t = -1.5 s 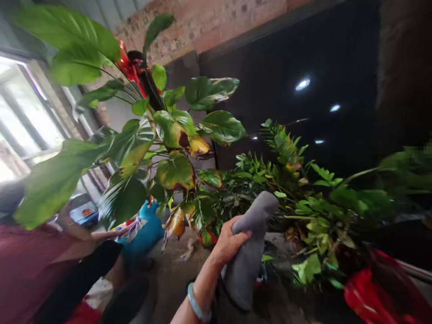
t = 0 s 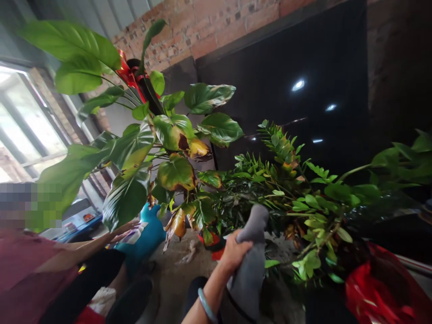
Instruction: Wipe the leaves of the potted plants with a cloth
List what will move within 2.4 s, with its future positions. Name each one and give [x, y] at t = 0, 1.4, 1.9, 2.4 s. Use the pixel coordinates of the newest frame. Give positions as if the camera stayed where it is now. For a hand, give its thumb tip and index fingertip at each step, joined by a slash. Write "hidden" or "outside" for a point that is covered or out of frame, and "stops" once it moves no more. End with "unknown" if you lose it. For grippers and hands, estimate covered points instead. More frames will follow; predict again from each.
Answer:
gray cloth: [249, 263] [257, 259] [256, 268] [268, 265]
left hand: [254, 246]/[250, 241] [257, 247]/[254, 245] [258, 242]/[255, 236] [265, 232]/[261, 230]

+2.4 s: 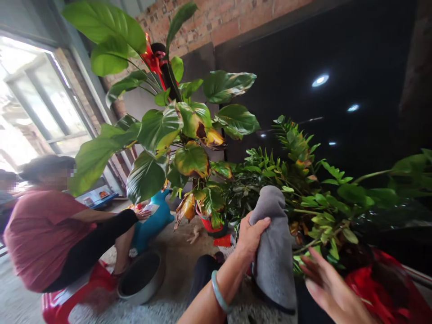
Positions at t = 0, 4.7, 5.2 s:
gray cloth: [274, 249] [234, 219] [242, 227]
right hand: [295, 263]/[295, 244] [235, 215]/[235, 210] [242, 221]/[242, 220]

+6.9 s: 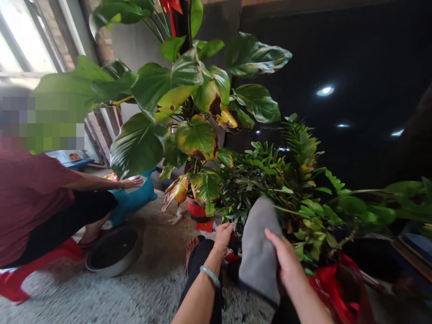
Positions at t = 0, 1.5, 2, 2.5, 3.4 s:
gray cloth: [261, 250] [233, 221] [234, 224] [237, 224] [229, 245]
left hand: [239, 219]/[234, 231] [216, 217]/[223, 224] [216, 215]/[223, 224] [220, 216]/[225, 226] [223, 216]/[228, 222]
right hand: [266, 230]/[263, 228] [230, 210]/[230, 210] [230, 213]/[230, 211] [237, 217]/[237, 216] [226, 249]/[235, 228]

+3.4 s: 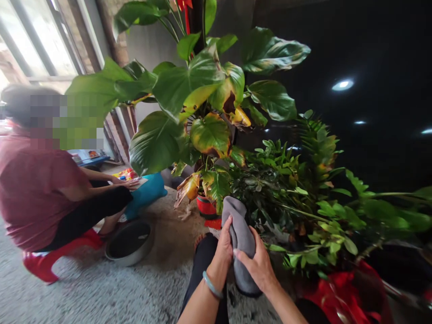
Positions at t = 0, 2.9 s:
gray cloth: [241, 243] [265, 222]
left hand: [234, 214]/[239, 220] [252, 226]/[254, 227]
right hand: [238, 246]/[247, 226] [265, 214]/[263, 209]

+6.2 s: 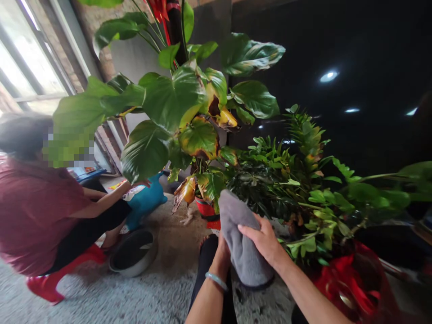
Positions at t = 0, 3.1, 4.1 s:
gray cloth: [243, 239] [269, 233] [286, 241]
right hand: [241, 224]/[238, 218] [271, 226]/[271, 220] [287, 231]/[289, 232]

